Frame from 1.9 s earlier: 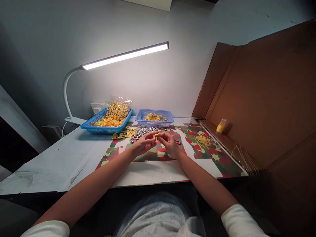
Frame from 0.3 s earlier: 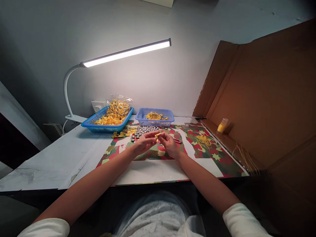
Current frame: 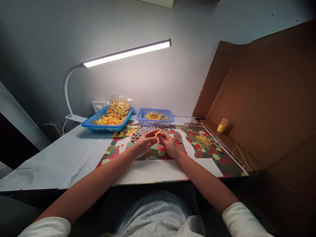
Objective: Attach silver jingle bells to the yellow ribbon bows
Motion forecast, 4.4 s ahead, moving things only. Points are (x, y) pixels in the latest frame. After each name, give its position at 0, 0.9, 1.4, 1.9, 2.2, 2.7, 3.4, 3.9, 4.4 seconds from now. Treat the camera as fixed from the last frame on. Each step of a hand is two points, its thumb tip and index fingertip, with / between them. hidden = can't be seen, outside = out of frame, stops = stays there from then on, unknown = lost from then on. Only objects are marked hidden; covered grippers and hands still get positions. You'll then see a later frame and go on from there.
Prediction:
right hand: (159, 136)/(159, 138) (159, 136)/(160, 138) (157, 138)/(157, 137) (159, 136)/(160, 139) (158, 136)/(160, 140) (156, 140)/(158, 141) (156, 141)/(155, 144) (158, 138)/(158, 140) (159, 140)/(157, 141)

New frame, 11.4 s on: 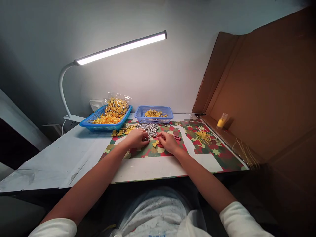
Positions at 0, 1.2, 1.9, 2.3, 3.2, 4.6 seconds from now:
yellow ribbon bow: (156, 144) (156, 144) (156, 144) (156, 144) (158, 139) (158, 134)
silver jingle bell: (149, 140) (155, 133) (156, 134) (155, 136) hidden hidden
left hand: (148, 141)/(148, 141) (156, 134)/(157, 130) (156, 133)/(156, 134) (158, 139)/(156, 138) (158, 136)/(155, 137) (158, 135)/(153, 136)
right hand: (159, 137)/(157, 139) (159, 134)/(159, 138) (159, 133)/(157, 135) (158, 133)/(157, 136) (162, 134)/(166, 140) (160, 136)/(164, 142)

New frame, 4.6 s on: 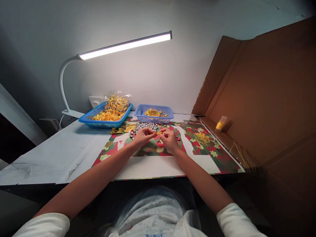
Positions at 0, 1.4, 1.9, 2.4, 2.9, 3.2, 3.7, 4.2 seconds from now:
right hand: (160, 135)/(164, 142) (158, 134)/(161, 134) (158, 132)/(158, 135) (173, 122)/(173, 124) (156, 139)/(159, 137) (158, 135)/(158, 134) (159, 133)/(160, 137) (156, 136)/(159, 137)

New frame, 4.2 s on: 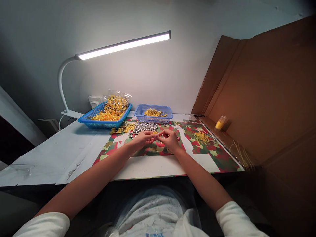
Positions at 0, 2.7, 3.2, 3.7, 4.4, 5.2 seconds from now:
yellow ribbon bow: (156, 134) (160, 146) (160, 146) (160, 146) (160, 146) (161, 140)
right hand: (156, 135)/(158, 137) (163, 131)/(161, 130) (162, 130)/(162, 130) (163, 129)/(162, 128) (159, 123)/(158, 124) (159, 129)/(162, 132)

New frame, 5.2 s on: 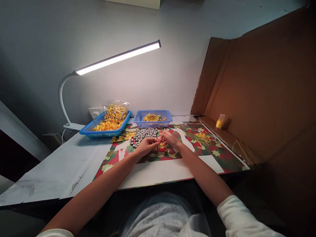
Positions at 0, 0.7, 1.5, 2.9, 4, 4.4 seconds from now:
yellow ribbon bow: (161, 145) (155, 144) (159, 150) (160, 149) (157, 142) (156, 139)
left hand: (162, 143)/(160, 145) (159, 147)/(158, 144) (157, 152)/(160, 147) (160, 150)/(163, 151) (159, 142)/(159, 141) (158, 139)/(157, 140)
right hand: (158, 134)/(162, 136) (157, 144)/(165, 137) (163, 129)/(162, 131) (162, 129)/(164, 132) (167, 126)/(168, 129) (169, 122)/(170, 125)

